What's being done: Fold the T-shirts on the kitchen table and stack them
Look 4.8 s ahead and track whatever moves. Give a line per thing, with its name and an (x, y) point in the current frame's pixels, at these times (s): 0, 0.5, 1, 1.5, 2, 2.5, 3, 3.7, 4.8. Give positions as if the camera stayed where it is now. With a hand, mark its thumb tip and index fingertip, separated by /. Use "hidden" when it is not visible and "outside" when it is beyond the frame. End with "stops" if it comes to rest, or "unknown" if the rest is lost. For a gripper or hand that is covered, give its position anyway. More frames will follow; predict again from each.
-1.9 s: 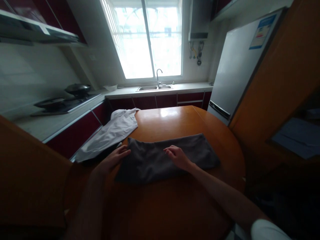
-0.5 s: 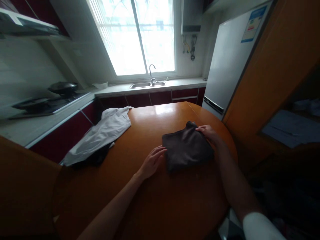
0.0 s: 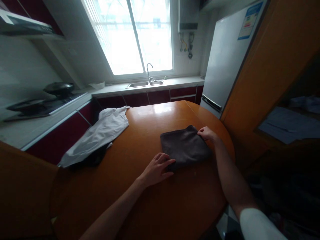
left hand: (171, 172)/(175, 161) (168, 170)/(178, 163) (171, 170)/(178, 163) (175, 139)/(176, 131) (175, 141)/(172, 132) (183, 151)/(183, 141) (186, 138)/(185, 131) (184, 156)/(186, 147) (163, 138)/(164, 134)

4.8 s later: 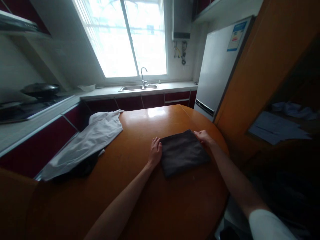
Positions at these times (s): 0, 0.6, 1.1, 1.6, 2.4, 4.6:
dark grey T-shirt: (183, 152) (181, 152) (196, 134) (201, 123) (198, 122) (201, 123)
white T-shirt: (88, 142) (88, 142) (88, 142) (88, 142) (88, 142) (143, 131)
right hand: (192, 131)/(195, 136) (189, 133)/(193, 137) (202, 118)/(203, 121) (205, 114)/(207, 115) (203, 123)/(205, 121) (167, 140)/(166, 135)

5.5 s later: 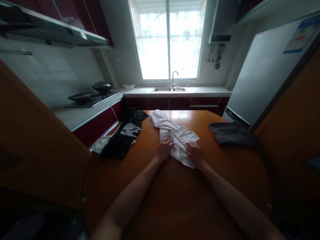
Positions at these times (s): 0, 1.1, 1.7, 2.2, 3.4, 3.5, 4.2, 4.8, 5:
white T-shirt: (175, 137) (179, 162) (177, 160) (187, 166) (181, 192) (181, 192) (180, 186) (178, 184) (177, 180)
left hand: (173, 144)/(175, 142) (151, 156)/(152, 156) (148, 145)/(150, 146) (122, 167)/(124, 166) (149, 171)/(147, 168) (151, 157)/(150, 159) (155, 148)/(151, 143) (154, 141)/(152, 136) (154, 139)/(151, 134)
right hand: (186, 148)/(185, 146) (207, 139)/(205, 136) (188, 151)/(188, 143) (212, 161)/(214, 153) (201, 159)/(206, 158) (199, 150)/(199, 151) (200, 142)/(203, 137) (197, 141)/(201, 135) (195, 137)/(198, 132)

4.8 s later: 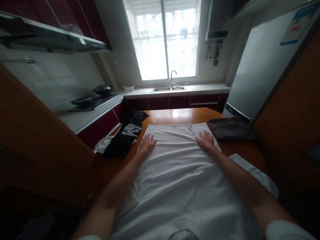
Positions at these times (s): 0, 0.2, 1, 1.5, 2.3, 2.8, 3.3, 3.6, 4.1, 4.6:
white T-shirt: (180, 180) (179, 176) (180, 160) (179, 155) (179, 157) (179, 159) stops
left hand: (155, 140)/(153, 135) (154, 137)/(152, 133) (157, 126)/(154, 123) (162, 134)/(163, 128) (152, 168)/(155, 158) (125, 154)/(125, 155) (111, 166)/(108, 163) (114, 172)/(112, 167) (118, 159)/(116, 164) (119, 156)/(118, 149)
right hand: (197, 137)/(201, 132) (194, 133)/(198, 129) (190, 122)/(193, 119) (190, 129)/(188, 125) (192, 181)/(188, 168) (186, 161)/(184, 157) (187, 163)/(184, 160) stops

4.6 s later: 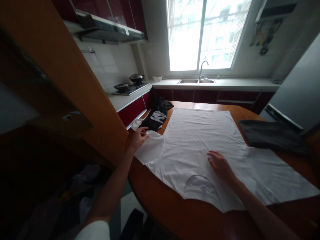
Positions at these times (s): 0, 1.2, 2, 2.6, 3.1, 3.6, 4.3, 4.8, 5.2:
white T-shirt: (202, 151) (197, 147) (199, 149) (198, 149) (197, 150) (194, 149) (198, 146) (202, 144) (201, 147)
left hand: (148, 135)/(148, 129) (191, 164)/(197, 152) (201, 144)/(201, 138) (193, 116)/(198, 117) (192, 110)/(196, 110) (176, 107)/(177, 106) (190, 118)/(190, 113) (193, 171)/(200, 159) (192, 182)/(201, 169)
right hand: (209, 158)/(206, 154) (250, 160)/(249, 151) (227, 152)/(227, 144) (222, 120)/(215, 120) (211, 111)/(205, 111) (224, 107)/(223, 107) (212, 114)/(214, 111) (204, 166)/(199, 154) (210, 180)/(204, 166)

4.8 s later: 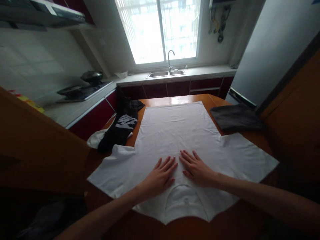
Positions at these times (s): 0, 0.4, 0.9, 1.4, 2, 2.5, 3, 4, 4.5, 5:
white T-shirt: (179, 145) (178, 151) (179, 154) (180, 153) (180, 150) (182, 151) (186, 150) (183, 157) (185, 150) (186, 150)
left hand: (174, 180)/(179, 164) (174, 195)/(181, 177) (174, 234)/(186, 217) (168, 213)/(175, 200) (153, 187)/(157, 173) (137, 181)/(141, 174) (98, 176)/(94, 174) (127, 158)/(126, 154) (144, 144)/(146, 141) (148, 145)/(150, 143)
right hand: (184, 170)/(178, 157) (192, 186)/(184, 171) (203, 230)/(191, 211) (197, 207)/(187, 196) (167, 176)/(162, 164) (168, 176)/(164, 165) (169, 176)/(164, 165) (170, 175)/(165, 165) (170, 175)/(164, 165) (167, 185)/(160, 185)

